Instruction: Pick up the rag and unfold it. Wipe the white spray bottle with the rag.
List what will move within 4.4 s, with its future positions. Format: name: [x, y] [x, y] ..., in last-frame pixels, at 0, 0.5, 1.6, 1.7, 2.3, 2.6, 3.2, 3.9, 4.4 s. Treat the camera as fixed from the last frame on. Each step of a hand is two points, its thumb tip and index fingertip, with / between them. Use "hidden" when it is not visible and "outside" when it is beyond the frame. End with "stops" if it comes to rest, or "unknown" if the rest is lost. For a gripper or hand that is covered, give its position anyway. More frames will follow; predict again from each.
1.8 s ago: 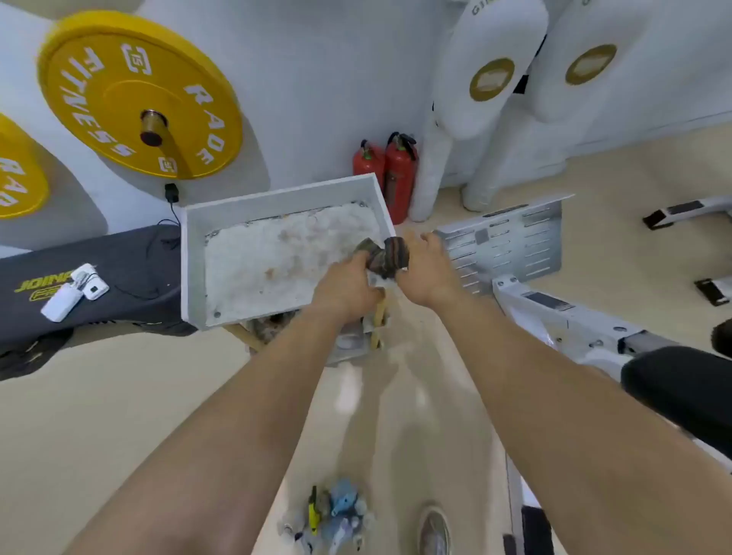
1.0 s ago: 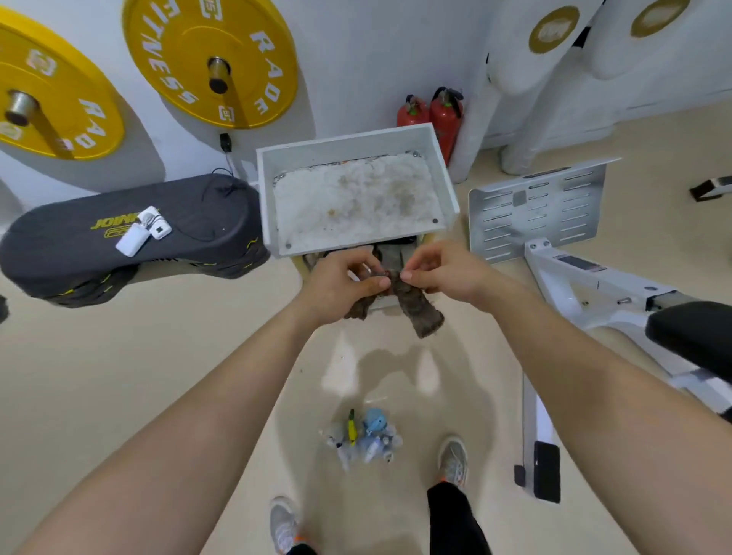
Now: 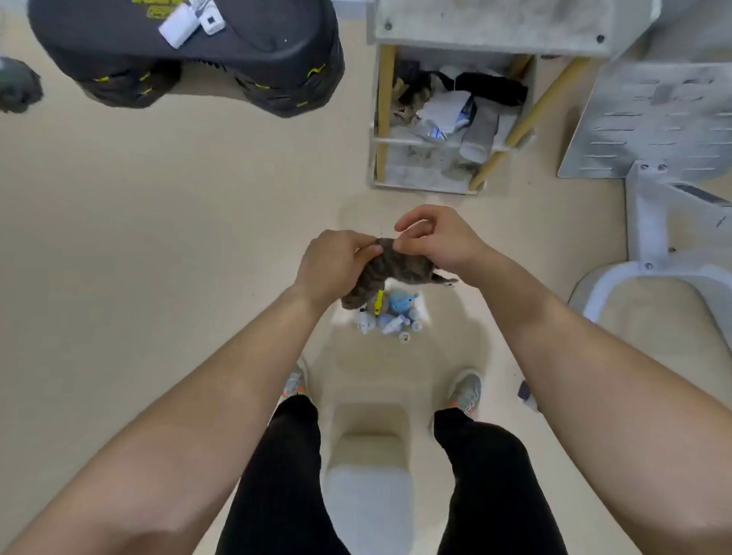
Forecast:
brown striped rag: [395, 268] [391, 265] [393, 356] [393, 359] [380, 390] [388, 384] [373, 387] [383, 374] [383, 374]
left hand: [380, 248]/[374, 265] [396, 246]/[394, 255] [389, 353]/[383, 350] [382, 353]/[380, 353] [368, 346]/[371, 348] [362, 346]/[367, 353] [374, 365]/[378, 367] [373, 329]/[368, 324] [368, 345]/[364, 338]
right hand: [397, 246]/[397, 233] [404, 240]/[403, 242] [388, 341]/[398, 324] [394, 343]/[401, 330] [396, 395]/[393, 380] [404, 402]/[391, 381] [370, 390]/[372, 389] [383, 369]/[385, 369] [387, 362]/[384, 364]

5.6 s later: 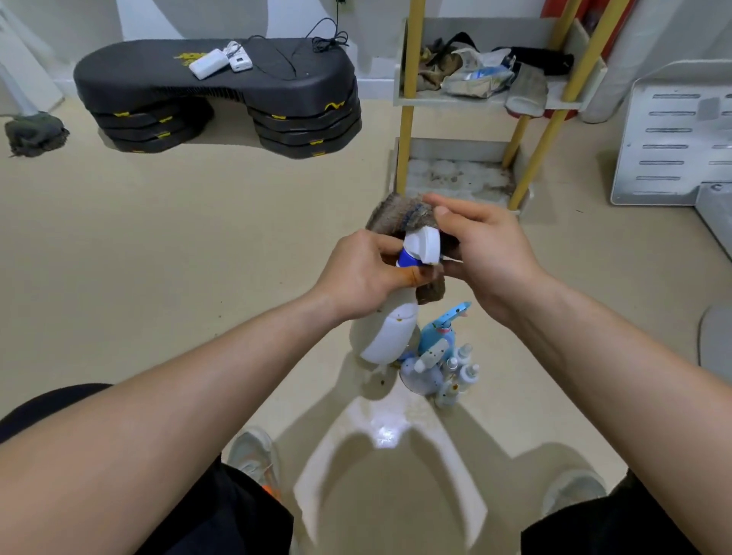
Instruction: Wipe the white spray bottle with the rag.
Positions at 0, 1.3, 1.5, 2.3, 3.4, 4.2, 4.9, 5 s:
brown striped rag: [406, 223] [423, 221] [405, 235] [425, 259] [406, 239] [368, 321] [390, 263] [382, 268]
white spray bottle with blue trigger: [392, 309] [404, 280] [383, 276] [383, 281] [352, 272] [391, 261] [355, 225] [356, 223]
left hand: [440, 265]/[426, 267] [408, 225]/[407, 231] [389, 219]/[394, 228] [393, 221]/[396, 230] [375, 192]/[369, 223] [376, 200]/[398, 200] [362, 203]/[374, 208] [365, 205]/[376, 207]
right hand: [437, 210]/[419, 196] [433, 263]/[414, 252] [404, 275]/[401, 291] [424, 261]/[398, 273] [375, 278]/[378, 259] [444, 272]/[388, 265] [374, 323]/[376, 260] [380, 315]/[384, 252]

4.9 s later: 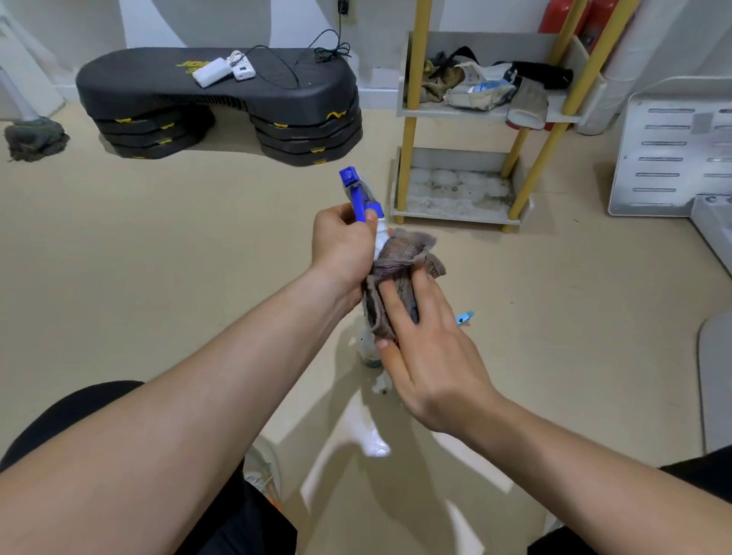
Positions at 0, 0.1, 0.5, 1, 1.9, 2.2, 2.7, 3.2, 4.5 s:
brown striped rag: [399, 275] [391, 279] [428, 326] [439, 333] [408, 265] [428, 272] [445, 273] [428, 317] [462, 311]
white spray bottle with blue trigger: [380, 243] [380, 242] [395, 274] [405, 292] [386, 307] [399, 294] [409, 249] [422, 225] [449, 233]
left hand: [370, 214]/[383, 219] [373, 216]/[384, 219] [379, 212]/[391, 211] [392, 216]/[409, 223] [401, 216]/[409, 219] [406, 212]/[415, 211] [400, 194]/[413, 220] [397, 169]/[418, 191] [443, 206]/[437, 204]
right hand: [383, 334]/[385, 270] [390, 326]/[393, 263] [436, 273]/[404, 293] [443, 265]/[435, 300] [397, 292]/[391, 271] [419, 260]/[404, 265] [437, 230]/[415, 243] [468, 223]/[424, 236] [479, 212]/[443, 226]

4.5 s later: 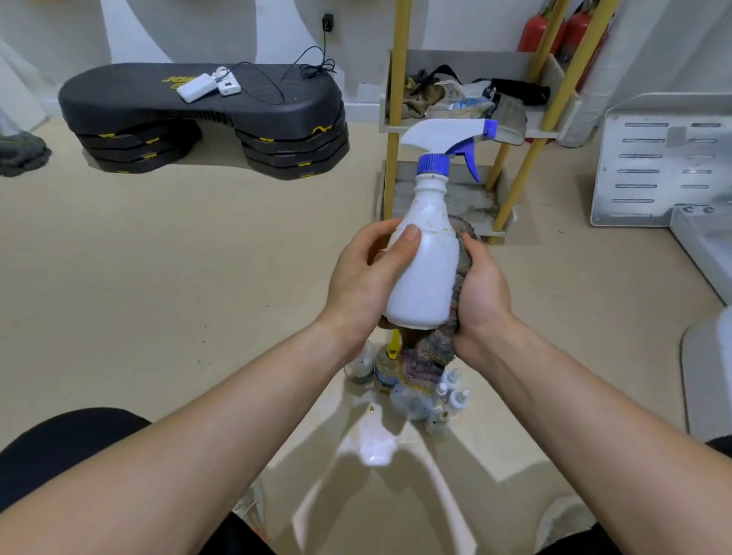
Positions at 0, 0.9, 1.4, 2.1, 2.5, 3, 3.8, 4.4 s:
brown striped rag: [440, 332] [447, 258] [457, 248] [472, 251] [447, 250] [450, 320] [429, 275] [423, 280]
white spray bottle with blue trigger: [424, 254] [421, 282] [427, 298] [433, 290] [424, 254] [427, 279] [411, 274] [400, 295]
left hand: [417, 228]/[413, 225] [449, 275]/[426, 252] [457, 306]/[431, 274] [384, 250]/[450, 297] [387, 239]/[411, 278] [450, 269]/[435, 273] [399, 220]/[417, 251] [401, 235]/[432, 256]
right hand: [455, 232]/[419, 247] [444, 221]/[417, 227] [441, 222]/[419, 224] [476, 194]/[436, 223] [412, 252]/[430, 249] [437, 220]/[423, 243] [430, 225]/[400, 240] [429, 232]/[393, 262]

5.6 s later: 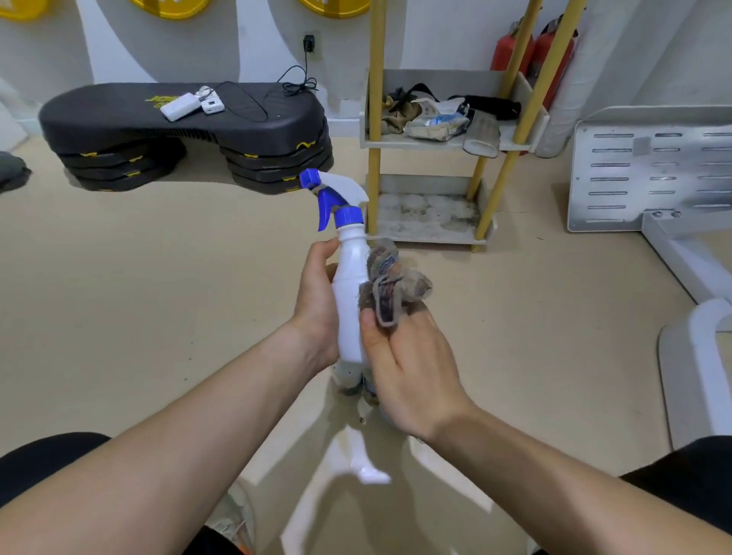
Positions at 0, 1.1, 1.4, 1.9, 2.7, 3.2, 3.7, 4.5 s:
brown striped rag: [392, 288] [395, 335] [386, 284] [389, 340] [406, 351] [391, 350] [386, 316] [374, 370]
white spray bottle with blue trigger: [351, 292] [354, 280] [343, 283] [346, 299] [367, 327] [352, 293] [354, 310] [328, 265]
left hand: [344, 243]/[371, 269] [360, 208]/[378, 247] [360, 218]/[357, 265] [368, 230]/[369, 264] [387, 274]/[396, 270] [355, 226]/[372, 253] [375, 229]/[383, 265] [312, 192]/[333, 228]
right hand: [369, 310]/[360, 302] [403, 276]/[369, 291] [370, 288]/[361, 282] [399, 271]/[367, 291] [398, 266]/[380, 286] [394, 287]/[366, 302] [390, 258]/[368, 281] [396, 278]/[354, 302]

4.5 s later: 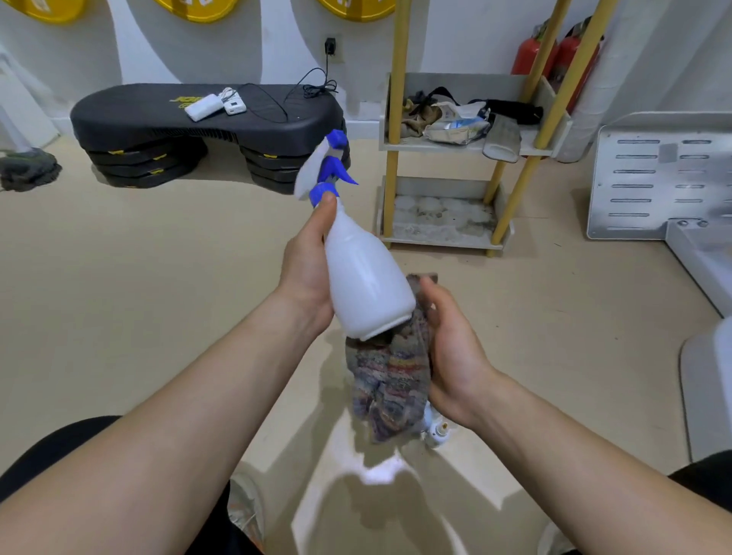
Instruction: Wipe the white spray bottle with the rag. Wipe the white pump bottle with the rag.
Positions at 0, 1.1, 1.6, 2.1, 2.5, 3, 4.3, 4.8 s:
brown striped rag: [391, 372] [404, 377] [325, 438] [318, 450] [342, 448] [381, 458] [449, 273] [415, 279]
white spray bottle with blue trigger: [361, 269] [329, 318] [222, 377] [255, 372] [281, 364] [281, 364] [281, 364] hidden
white pump bottle with teal label: [354, 372] [354, 372] [354, 372] [354, 372] [354, 372] [357, 370] [425, 319] [400, 325]
left hand: [335, 195]/[354, 230] [326, 218]/[328, 245] [258, 324]/[267, 333] [273, 356]/[282, 359] [296, 350]/[295, 333] [362, 358]/[354, 340] [424, 229]/[422, 246] [394, 217]/[396, 244]
right hand: [416, 282]/[374, 304] [405, 301]/[374, 329] [306, 407]/[310, 418] [310, 427]/[308, 442] [332, 417]/[334, 430] [378, 420]/[372, 431] [432, 255]/[408, 280] [391, 298]/[402, 285]

